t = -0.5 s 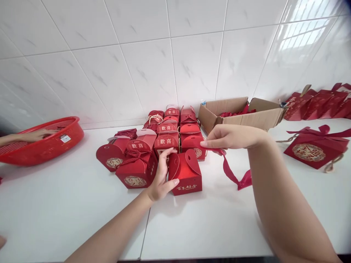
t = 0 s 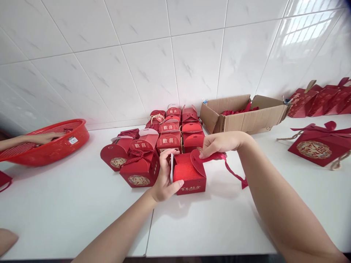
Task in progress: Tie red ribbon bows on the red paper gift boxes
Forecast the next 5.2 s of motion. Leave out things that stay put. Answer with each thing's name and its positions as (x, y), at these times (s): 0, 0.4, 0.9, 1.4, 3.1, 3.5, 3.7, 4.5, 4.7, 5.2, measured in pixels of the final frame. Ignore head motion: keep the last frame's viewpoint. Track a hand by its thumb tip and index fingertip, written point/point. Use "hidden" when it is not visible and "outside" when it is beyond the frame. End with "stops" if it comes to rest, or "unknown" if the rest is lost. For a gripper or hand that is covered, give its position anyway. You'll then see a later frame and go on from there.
red paper gift box with gold lettering: (189, 174) (192, 177) (194, 179) (195, 183) (194, 185) (195, 188) (195, 188) stops
red satin ribbon: (228, 167) (225, 169) (222, 170) (221, 171) (252, 153) (208, 173) (207, 173) (204, 175) (203, 177) (138, 154)
left hand: (182, 182)/(174, 153) (185, 187)/(180, 155) (187, 190)/(182, 157) (187, 195)/(184, 160) (183, 186)/(179, 159) (183, 185)/(179, 158) (183, 185)/(179, 159) (173, 159)/(176, 166) (160, 149)/(163, 155) (45, 67)/(53, 88)
right hand: (202, 159)/(219, 155) (199, 160)/(215, 154) (199, 164)/(201, 155) (200, 170)/(200, 166) (241, 106)/(222, 97) (180, 165)/(170, 146) (180, 169)/(167, 152) (174, 156)/(168, 145) (196, 158)/(200, 160) (235, 197)/(219, 196)

